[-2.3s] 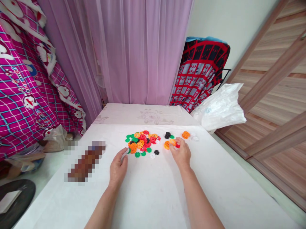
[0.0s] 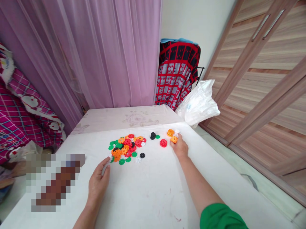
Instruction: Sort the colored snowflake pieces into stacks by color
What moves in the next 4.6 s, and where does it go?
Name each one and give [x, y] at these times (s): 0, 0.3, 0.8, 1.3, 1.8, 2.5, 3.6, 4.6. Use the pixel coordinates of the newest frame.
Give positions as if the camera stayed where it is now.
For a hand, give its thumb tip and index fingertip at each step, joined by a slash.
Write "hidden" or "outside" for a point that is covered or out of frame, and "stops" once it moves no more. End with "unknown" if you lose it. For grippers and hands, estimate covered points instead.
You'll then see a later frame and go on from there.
left hand: [108, 166]/[109, 159] [108, 166]/[109, 159] [108, 166]/[108, 158] [109, 166]/[108, 158] [109, 166]/[109, 158] [109, 166]/[113, 160] [114, 168]/[119, 165] [114, 168]/[119, 165]
right hand: [172, 141]/[178, 135] [172, 140]/[178, 134] [177, 147]/[174, 145] [176, 144]/[175, 144] [177, 146]/[175, 145] [156, 162]/[153, 162] [164, 151]/[162, 151] [139, 146]/[140, 143]

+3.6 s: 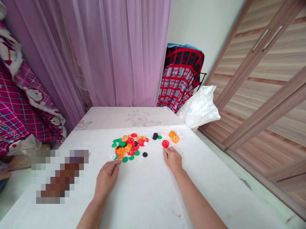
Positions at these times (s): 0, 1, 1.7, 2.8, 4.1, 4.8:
red snowflake piece: hidden [142, 142] [166, 142] hidden hidden hidden
red snowflake piece: hidden hidden [147, 140] [146, 140] [166, 142] hidden
right hand: [166, 151]/[163, 151] [141, 145]/[142, 142] [166, 142]/[166, 141] [148, 141]/[145, 140] [165, 142]/[167, 142] [168, 149]/[165, 147]

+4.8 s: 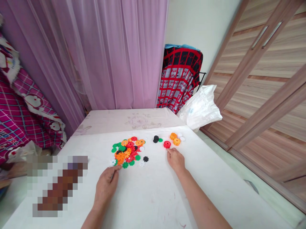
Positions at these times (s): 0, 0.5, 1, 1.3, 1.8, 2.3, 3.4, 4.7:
red snowflake stack: [167, 144] [166, 138] stops
black snowflake piece: [146, 159] [146, 159] [146, 159] [146, 159] [146, 159] [146, 159] [146, 159] [156, 137]
left hand: [117, 171]/[121, 168] [117, 171]/[120, 167] [117, 170]/[120, 168] [116, 170]/[121, 167] [123, 183]/[123, 172] [125, 185]/[124, 173] [135, 190]/[136, 173] [136, 183]/[141, 177]
right hand: [169, 152]/[166, 150] [167, 144]/[166, 144] [167, 150]/[165, 148] [166, 159]/[163, 158] [163, 166]/[159, 165] [163, 167]/[159, 166] [150, 162]/[147, 155] [158, 138]/[159, 135]

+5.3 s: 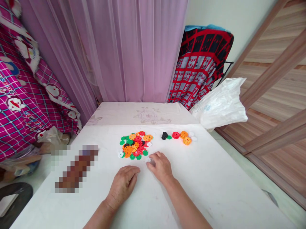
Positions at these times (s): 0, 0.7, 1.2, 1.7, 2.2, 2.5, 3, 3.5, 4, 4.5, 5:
white snowflake piece: [149, 160] [150, 144] [155, 146] [153, 144] [159, 151] [159, 151] [154, 157] stops
orange snowflake piece: [150, 137] [150, 137] [150, 137] [150, 137] [150, 137] [150, 137] [150, 137] [150, 137] [151, 137] [162, 146] [169, 151]
right hand: [148, 163]/[149, 159] [150, 147]/[150, 142] [155, 146]/[153, 144] [154, 147]/[153, 142] [161, 154]/[160, 148] [159, 154]/[159, 149] [154, 160]/[153, 154] [151, 139]/[147, 132] [151, 141]/[149, 135] [162, 149]/[163, 140] [171, 152]/[170, 145]

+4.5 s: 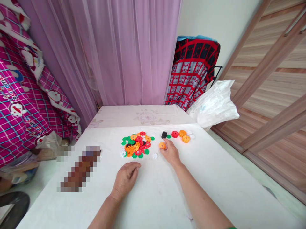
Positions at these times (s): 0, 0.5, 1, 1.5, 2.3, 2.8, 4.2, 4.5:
orange snowflake piece: [162, 145] [169, 149] stops
orange snowflake piece: [148, 139] [148, 139] [148, 138] [166, 143] [169, 149] hidden hidden hidden
white snowflake piece: [123, 153] [123, 153] [123, 153] [123, 153] [123, 153] [123, 153] [133, 152] [132, 151]
left hand: [136, 168]/[140, 167] [136, 168]/[140, 167] [136, 168]/[140, 167] [136, 168]/[140, 167] [136, 167]/[140, 167] [135, 166]/[139, 164] [135, 153]/[134, 150] [127, 157]/[128, 152]
right hand: [162, 148]/[163, 139] [171, 150]/[170, 143] [147, 141]/[147, 137] [165, 145]/[164, 142] [170, 151]/[167, 148] [172, 149]/[170, 149] [171, 150]/[169, 148] [157, 157]/[154, 155]

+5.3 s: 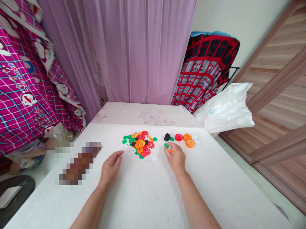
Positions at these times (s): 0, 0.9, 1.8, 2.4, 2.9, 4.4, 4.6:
green snowflake piece: [166, 146] [172, 139] [170, 145] [170, 145] [170, 145] hidden hidden
green snowflake piece: [172, 139] [172, 139] [176, 148] [175, 145] [172, 145] hidden hidden
right hand: [166, 148]/[166, 145] [173, 141]/[171, 138] [175, 145]/[175, 142] [175, 147]/[175, 146] [171, 148]/[172, 147] [156, 142]/[153, 137] [156, 142]/[154, 137]

